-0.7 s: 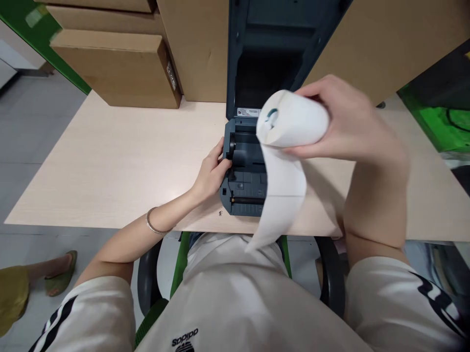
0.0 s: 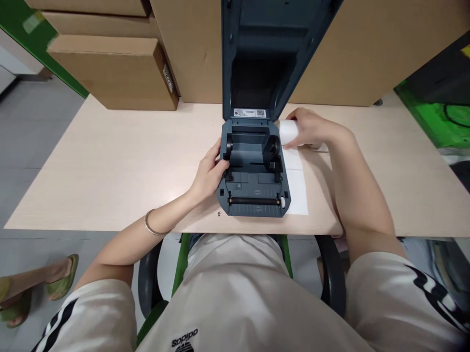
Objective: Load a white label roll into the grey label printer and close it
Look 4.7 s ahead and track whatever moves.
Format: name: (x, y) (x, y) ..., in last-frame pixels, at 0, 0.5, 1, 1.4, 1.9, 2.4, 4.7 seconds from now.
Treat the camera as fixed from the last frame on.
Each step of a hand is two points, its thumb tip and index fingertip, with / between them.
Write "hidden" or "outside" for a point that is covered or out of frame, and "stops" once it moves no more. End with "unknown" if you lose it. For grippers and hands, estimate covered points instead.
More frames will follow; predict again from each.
small white paper roll: (326, 144) (325, 145) (338, 139) (275, 145) (249, 158) (247, 159) (250, 156)
left hand: (226, 162)/(228, 136) (226, 162)/(229, 135) (226, 163)/(229, 135) (226, 162)/(228, 136) (227, 164)/(229, 135) (234, 163)/(228, 137) (246, 220)/(263, 198)
right hand: (279, 152)/(284, 124) (324, 138)/(316, 135) (337, 132)/(342, 132) (269, 155)/(264, 142) (257, 168)/(257, 165) (265, 204)/(252, 206) (277, 175)/(285, 181)

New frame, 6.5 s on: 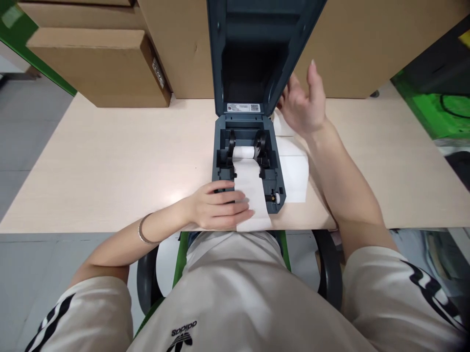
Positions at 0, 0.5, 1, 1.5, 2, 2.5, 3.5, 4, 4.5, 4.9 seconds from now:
grey label printer with hinged lid: (246, 133) (247, 131) (251, 157) (251, 158) (255, 153) hidden (245, 127) (245, 137) stops
small white paper roll: (244, 152) (244, 152) (244, 152) (244, 152) (244, 152) (244, 152) (247, 148) (273, 132) (316, 132) (313, 135)
left hand: (242, 219)/(250, 222) (245, 222)/(239, 226) (241, 221)/(253, 229) (242, 208)/(253, 199) (242, 214)/(252, 220) (215, 204)/(218, 169) (221, 158)/(229, 142) stops
right hand: (311, 53)/(271, 60) (288, 62)/(266, 58) (268, 172)/(248, 106) (266, 177)/(243, 113) (282, 165)/(269, 97) unknown

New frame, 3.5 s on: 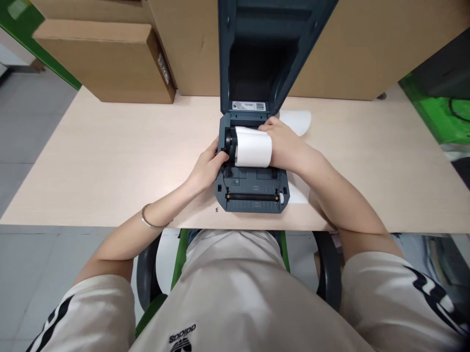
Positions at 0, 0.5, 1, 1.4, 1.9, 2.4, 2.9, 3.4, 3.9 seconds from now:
grey label printer with hinged lid: (250, 125) (251, 136) (250, 136) (250, 136) (250, 135) (250, 135) (247, 113) (248, 124) (250, 127)
large white label roll: (295, 122) (295, 122) (295, 122) (295, 122) (294, 122) (327, 142) (251, 133) (246, 144) (252, 227)
small white paper roll: (253, 147) hidden (322, 132) (320, 135) (317, 118) stops
right hand: (250, 148)/(255, 155) (280, 140)/(294, 109) (318, 138)/(316, 136) (314, 141)/(309, 137) (291, 135)/(290, 107) (323, 157)/(316, 138) (250, 156)/(243, 124) (246, 157)/(242, 130) (239, 227)/(235, 188)

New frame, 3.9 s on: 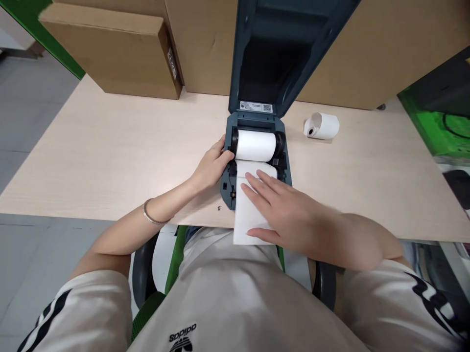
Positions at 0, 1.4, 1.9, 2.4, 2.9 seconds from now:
grey label printer with hinged lid: (256, 127) (262, 157) (261, 158) (261, 158) (258, 127)
left hand: (230, 155)/(240, 140) (231, 135)/(246, 131) (237, 145)/(244, 129) unknown
right hand: (241, 226)/(239, 187) (276, 168)/(264, 103) (273, 177)/(259, 107) (283, 169)/(271, 103) (300, 96)/(277, 90)

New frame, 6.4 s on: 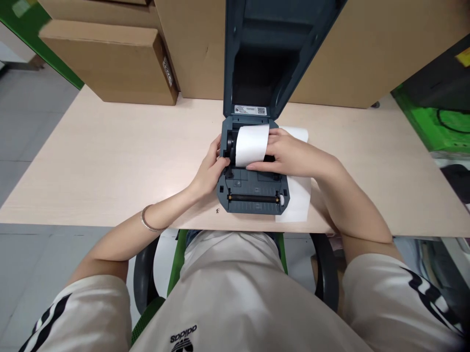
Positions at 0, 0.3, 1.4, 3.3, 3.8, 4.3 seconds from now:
grey label printer with hinged lid: (252, 125) (252, 138) (252, 137) (258, 160) (257, 160) (259, 143)
small white paper roll: (251, 147) (249, 158) (252, 157) hidden hidden (251, 159)
left hand: (229, 160)/(228, 133) (228, 161)/(228, 133) (234, 161)/(228, 135) (237, 242)/(252, 235) (232, 227)/(243, 201) (207, 162)/(217, 134)
right hand: (248, 168)/(246, 168) (264, 187)/(259, 195) (262, 204)/(254, 203) (281, 184)/(258, 114) (275, 184)/(253, 125) (293, 134)/(288, 128)

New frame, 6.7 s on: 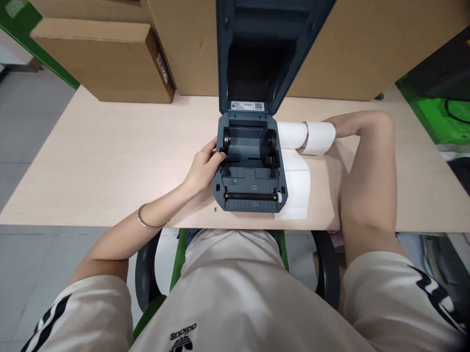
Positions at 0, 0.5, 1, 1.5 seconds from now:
grey label printer with hinged lid: (249, 137) (248, 137) (249, 138) (248, 122)
large white label roll: (292, 135) (309, 139) (340, 146) (251, 142)
small white paper roll: (319, 137) (317, 148) stops

